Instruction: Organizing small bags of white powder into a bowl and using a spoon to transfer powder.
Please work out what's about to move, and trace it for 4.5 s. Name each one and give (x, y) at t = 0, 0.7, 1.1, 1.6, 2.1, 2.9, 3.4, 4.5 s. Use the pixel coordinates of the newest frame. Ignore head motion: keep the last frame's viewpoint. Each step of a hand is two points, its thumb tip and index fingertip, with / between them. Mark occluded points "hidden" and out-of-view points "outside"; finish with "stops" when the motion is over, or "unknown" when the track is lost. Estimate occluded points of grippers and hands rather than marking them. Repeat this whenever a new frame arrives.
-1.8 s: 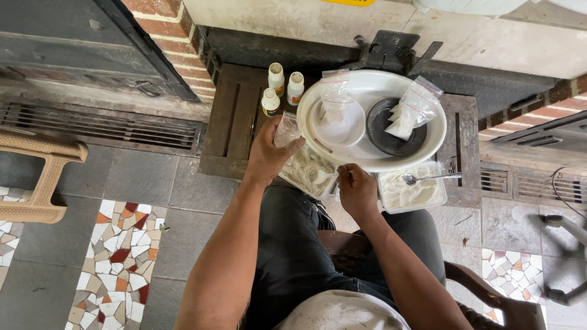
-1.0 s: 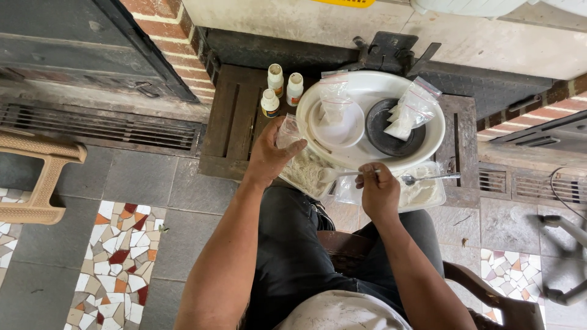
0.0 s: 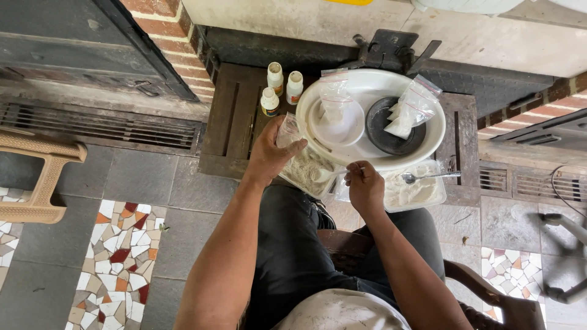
white plastic spoon: (337, 173) (346, 171) (357, 141) (328, 135) (345, 154) (322, 172) (317, 175) (346, 127)
left hand: (303, 138)/(288, 115) (306, 138)/(289, 114) (313, 148)/(297, 120) (310, 154)/(299, 126) (305, 145)/(295, 122) (303, 141)/(286, 118) (303, 144)/(287, 119) (306, 149)/(292, 120)
right hand: (355, 167)/(348, 170) (372, 164)/(362, 168) (394, 136)/(381, 140) (337, 134)/(338, 137) (368, 160)/(363, 166) (327, 171)/(325, 170) (324, 173)/(322, 174) (376, 120)/(367, 125)

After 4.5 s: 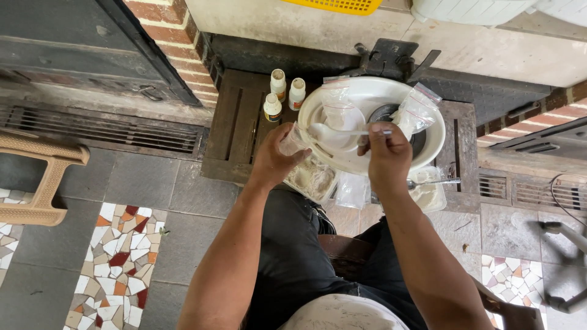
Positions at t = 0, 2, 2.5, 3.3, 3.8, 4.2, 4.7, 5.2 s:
white plastic spoon: (347, 133) hidden hidden hidden (316, 167) (320, 168) (323, 167) (327, 170)
left hand: (308, 154)/(293, 126) (303, 145)/(288, 123) stops

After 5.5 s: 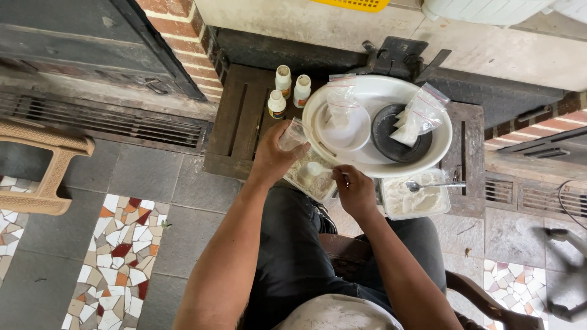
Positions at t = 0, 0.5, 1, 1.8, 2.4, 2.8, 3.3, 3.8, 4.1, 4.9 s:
white plastic spoon: (327, 171) (331, 170) (329, 171) (358, 162) (335, 137) (343, 147) (306, 174) (308, 157) (304, 158) (303, 163)
left hand: (305, 145)/(292, 122) (305, 145)/(292, 123) (306, 145)/(293, 122) (307, 146)/(292, 123) (312, 157)/(301, 129) (308, 146)/(295, 124) (303, 141)/(283, 119) stops
right hand: (335, 172)/(335, 170) (340, 172)/(339, 170) (339, 172)/(337, 171) (382, 159)/(375, 161) (352, 137)/(348, 138) (359, 156)/(356, 152) (314, 175)/(312, 172) (312, 162)/(310, 159) (306, 164)/(304, 161) (309, 168)/(306, 166)

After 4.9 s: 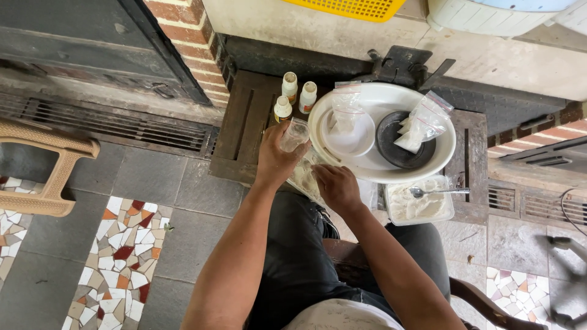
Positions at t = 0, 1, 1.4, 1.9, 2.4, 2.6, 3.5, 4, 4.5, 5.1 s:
small clear zip bag: (294, 135) (297, 134) (296, 135) (298, 135) (299, 135) (298, 135) (299, 136) (303, 141) (310, 146) (300, 136)
white plastic spoon: (310, 166) (332, 180) (334, 180) (339, 180) (340, 177) (341, 177) (347, 175) (375, 152) (349, 145) (364, 158)
left hand: (309, 145)/(290, 123) (312, 144)/(293, 122) (313, 144)/(294, 122) (311, 144)/(294, 122) (312, 144)/(294, 122) (312, 144)/(294, 122) (311, 144)/(294, 123) (316, 153)/(305, 129) (321, 159)/(312, 131) (313, 147)/(297, 124)
right hand: (315, 171)/(312, 169) (334, 188)/(333, 186) (336, 190)/(336, 187) (347, 186)/(346, 183) (349, 180)/(348, 178) (351, 180)/(350, 178) (363, 178)/(358, 177) (401, 154)/(394, 154) (367, 145)/(362, 144) (388, 165)/(380, 162)

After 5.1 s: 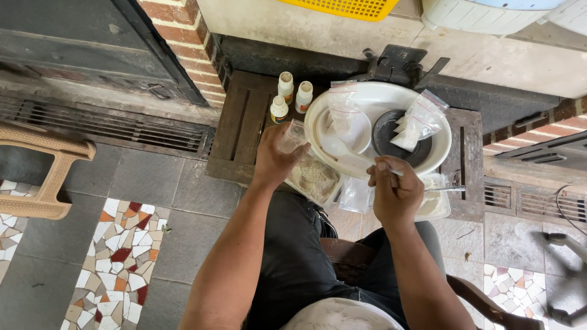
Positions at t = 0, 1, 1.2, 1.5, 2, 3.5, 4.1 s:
white plastic spoon: (358, 158) (327, 172) (327, 174) (328, 173) (345, 171) (334, 181) (338, 179)
right hand: (381, 165)/(374, 161) (336, 178)/(334, 174) (337, 179)/(334, 175) (339, 177)/(336, 174) (363, 173)/(357, 171) (348, 185)/(343, 183) (350, 184)/(347, 179)

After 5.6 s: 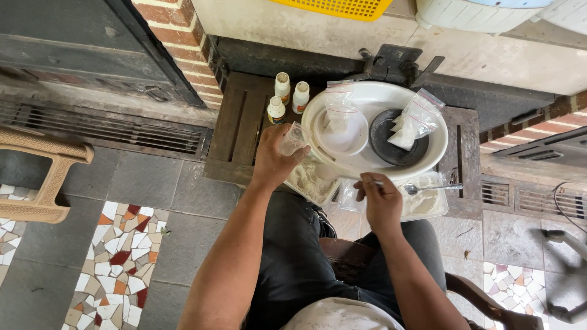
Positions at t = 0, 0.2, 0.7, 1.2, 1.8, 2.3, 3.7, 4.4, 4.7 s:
white plastic spoon: (349, 178) (361, 162) (341, 145) (353, 165) (340, 182) (340, 182) (351, 144) (343, 168) (328, 172)
left hand: (306, 147)/(291, 125) (307, 148)/(293, 127) (312, 157)/(304, 131) (306, 148)/(293, 126) (306, 146)/(290, 125) (305, 147)/(291, 125) (313, 158)/(302, 132) (306, 149)/(291, 128) (306, 147)/(291, 126)
right hand: (368, 178)/(361, 176) (389, 165)/(380, 163) (361, 145)/(355, 143) (371, 173)/(364, 169) (352, 186)/(350, 182) (353, 186)/(350, 182) (376, 144)/(368, 144) (361, 179)/(356, 174) (335, 179)/(334, 174)

